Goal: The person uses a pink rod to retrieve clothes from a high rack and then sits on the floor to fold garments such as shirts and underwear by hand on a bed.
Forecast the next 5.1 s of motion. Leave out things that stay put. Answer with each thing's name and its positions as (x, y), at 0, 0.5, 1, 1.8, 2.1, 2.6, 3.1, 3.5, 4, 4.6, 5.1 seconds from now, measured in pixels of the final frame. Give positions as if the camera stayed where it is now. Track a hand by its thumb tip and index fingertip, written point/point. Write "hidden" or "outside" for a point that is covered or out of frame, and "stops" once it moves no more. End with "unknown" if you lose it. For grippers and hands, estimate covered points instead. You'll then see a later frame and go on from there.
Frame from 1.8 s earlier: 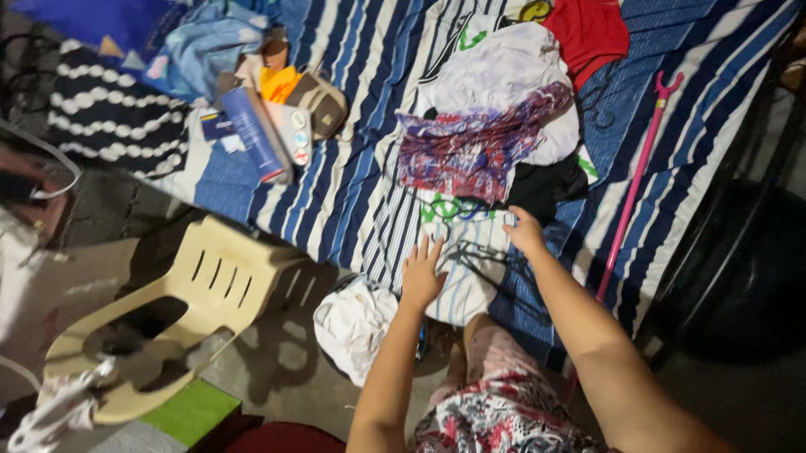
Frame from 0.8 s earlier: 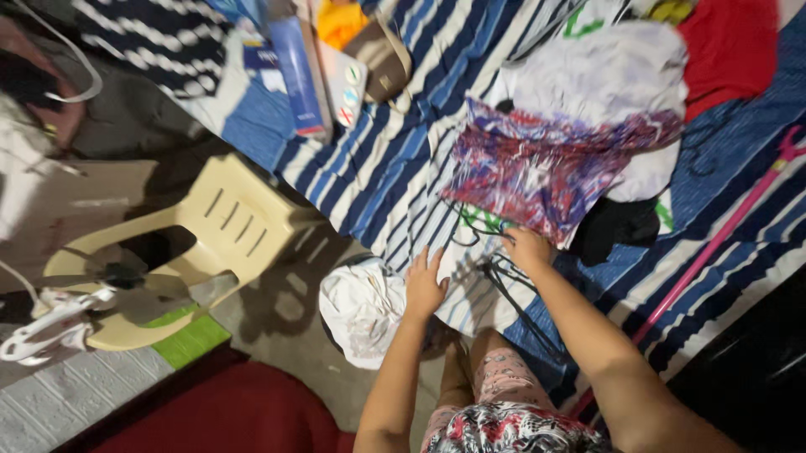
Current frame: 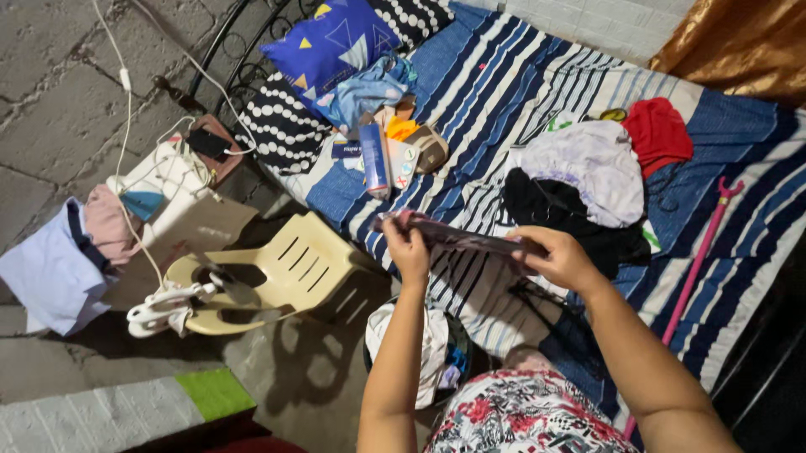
purple and red patterned garment: (456, 237) (448, 298) (442, 300) (480, 310) (479, 312) (446, 326) (401, 344) (412, 350) (402, 349) stops
black plastic hanger: (466, 234) (469, 261) (460, 284) (539, 198) (529, 205) (552, 196) (552, 235) (544, 254) (554, 322) (560, 317) hidden
left hand: (412, 224)/(399, 213) (407, 264)/(400, 260) (392, 269)/(394, 267) (471, 303)/(466, 287) (470, 303)/(468, 298) (416, 315)/(418, 307) (395, 365)/(394, 357) (400, 362)/(388, 350) (443, 349)/(434, 324) (485, 313)/(482, 284) (508, 280)/(501, 256)
right hand: (519, 255)/(515, 241) (512, 284)/(501, 272) (508, 309)/(496, 300) (526, 238)/(532, 232) (505, 251)/(510, 241) (543, 234)/(548, 224) (553, 271)/(553, 261) (551, 284)/(549, 273) (569, 315)/(567, 310) (598, 331)/(615, 320) (568, 246)/(574, 232)

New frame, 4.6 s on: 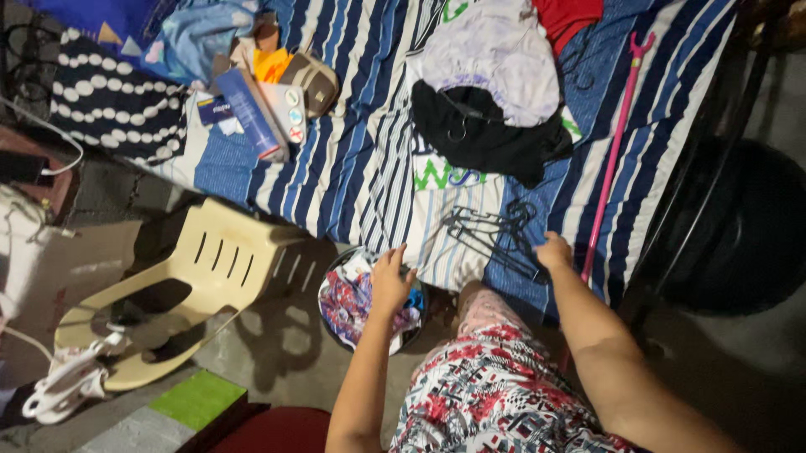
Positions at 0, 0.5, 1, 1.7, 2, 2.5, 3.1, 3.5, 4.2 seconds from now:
white and lilac garment: (494, 60) (494, 60) (494, 60) (482, 117) (407, 170) (371, 292) (422, 286) (409, 313) (329, 343)
black plastic hanger: (463, 111) (463, 111) (463, 111) (444, 170) (424, 207) (403, 275) (456, 219) (424, 171) (420, 226)
left hand: (415, 272)/(403, 244) (433, 223)/(420, 200) (436, 234)/(424, 215) (417, 210)/(404, 193) (382, 218)/(356, 197) (338, 281)/(340, 271) (357, 302)/(357, 283) (351, 329)/(358, 312) (344, 389)/(347, 383)
right hand: (531, 244)/(544, 228) (488, 161)/(491, 143) (481, 149)/(487, 125) (461, 193)/(456, 178) (465, 217)/(448, 208) (430, 282)/(412, 270) (475, 236)/(459, 210) (455, 232)/(449, 207) (447, 252)/(440, 233)

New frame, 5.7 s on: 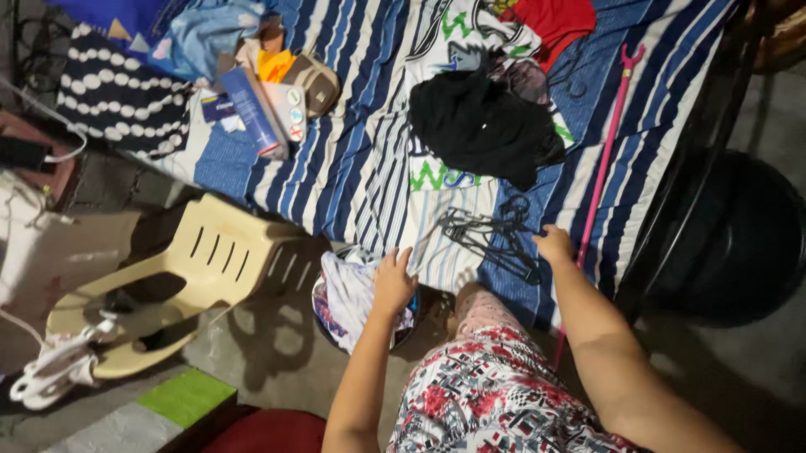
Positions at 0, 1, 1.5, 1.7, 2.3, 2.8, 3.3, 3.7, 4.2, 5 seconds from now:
black garment: (485, 126) (472, 136) (470, 121) (463, 126) (422, 199) (410, 265) (430, 265) (364, 294) (370, 293) (347, 313)
black plastic hanger: hidden hidden (498, 128) (466, 116) (412, 199) (387, 255) (447, 224) (452, 213) (463, 245) (466, 249)
left hand: (416, 278)/(409, 247) (444, 237)/(437, 214) (447, 244)/(440, 223) (443, 211)/(433, 189) (374, 208)/(358, 193) (323, 260)/(324, 252) (375, 277)/(372, 266) (337, 301)/(331, 292) (316, 315)/(306, 306) (357, 346)/(336, 327)
right hand: (528, 233)/(543, 220) (509, 126)/(523, 107) (496, 131)/(501, 129) (480, 130)/(485, 127) (446, 207)/(448, 198) (425, 258)/(412, 252) (431, 217)/(421, 202) (485, 224)/(463, 209) (470, 274)/(456, 248) (464, 268)/(457, 245)

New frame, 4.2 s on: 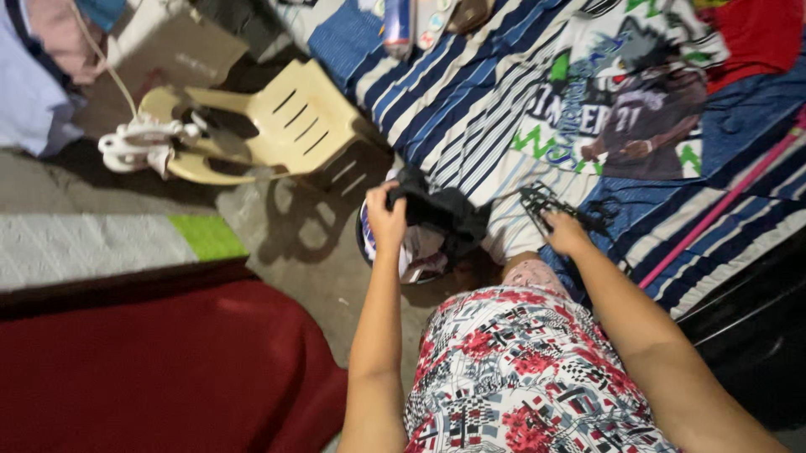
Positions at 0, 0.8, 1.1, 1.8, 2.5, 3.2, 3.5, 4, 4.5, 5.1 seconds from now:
black garment: (435, 214) (398, 234) stops
white printed basketball jersey: (623, 94) (623, 94) (623, 94) (623, 94) (610, 134) (597, 102) (571, 145) (495, 200) (471, 202) (473, 158)
left hand: (400, 199)/(396, 186) (408, 252)/(398, 225) (453, 222)/(452, 191) (513, 188)/(513, 159) (490, 202)/(484, 182) (524, 147)/(519, 138) (536, 161)/(545, 159) (492, 173)/(496, 169) (449, 140)/(449, 127) (449, 148)/(460, 144)
right hand: (540, 241)/(539, 211) (538, 232)/(540, 209) (570, 207)/(582, 188) (578, 181)/(585, 165) (536, 180)/(545, 164) (530, 176)/(528, 172) (557, 174)/(556, 164) (542, 159)/(532, 152) (511, 237)/(494, 239) (538, 138)/(548, 97)

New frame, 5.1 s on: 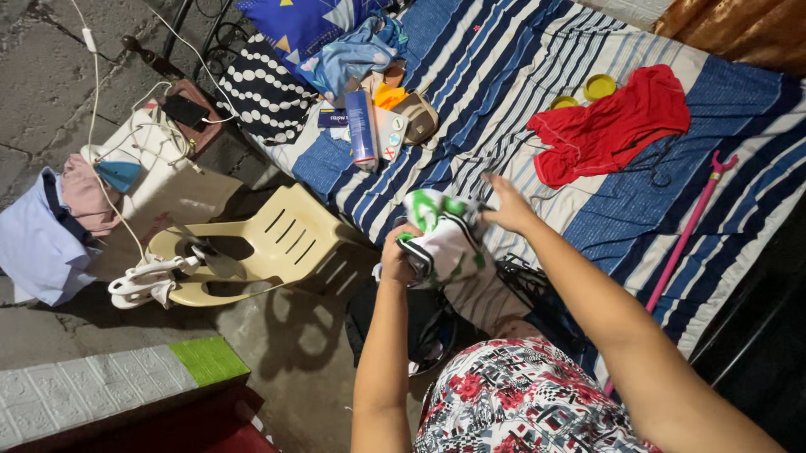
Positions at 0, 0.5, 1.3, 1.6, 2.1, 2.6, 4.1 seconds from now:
white printed basketball jersey: (443, 239) (445, 249) (434, 248) (454, 250) (452, 262) (310, 316) (387, 315)
black plastic hanger: (485, 182) (466, 204) (475, 215) (512, 153) (529, 132) (494, 179) (540, 288)
left hand: (408, 237)/(417, 232) (367, 236)/(362, 229) (353, 222)/(354, 224) (376, 228)/(374, 227) (421, 242)/(421, 231) (247, 377)/(240, 360) (442, 306)/(439, 276)
right hand: (485, 216)/(485, 183) (482, 217)/(480, 205) (496, 223)/(492, 213) (532, 189)/(530, 183) (531, 179)/(532, 174) (511, 218)/(513, 208) (568, 296)/(567, 286)

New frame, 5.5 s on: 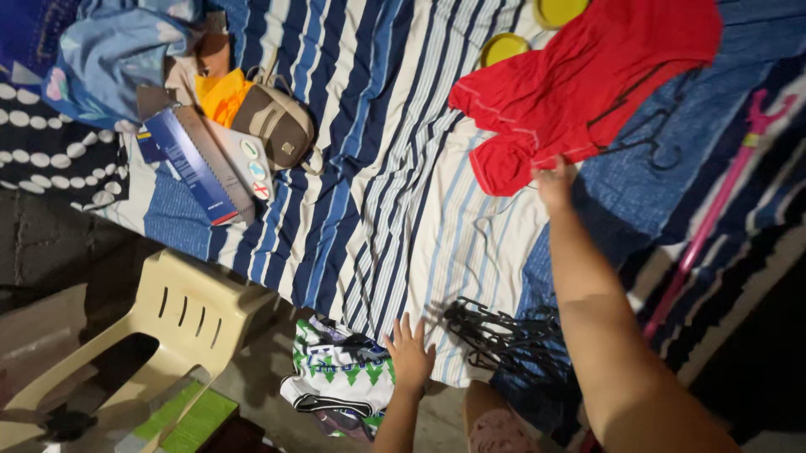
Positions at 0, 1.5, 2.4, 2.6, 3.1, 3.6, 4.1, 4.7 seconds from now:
red garment: (579, 88) outside outside outside (318, 415) (330, 390) stops
black plastic hanger: (642, 126) (297, 191) (117, 451) outside outside (291, 359) (496, 345) (533, 324)
left hand: (433, 346)/(420, 317) outside outside outside outside outside outside outside
right hand: (528, 164)/(549, 149) outside outside outside outside outside outside outside

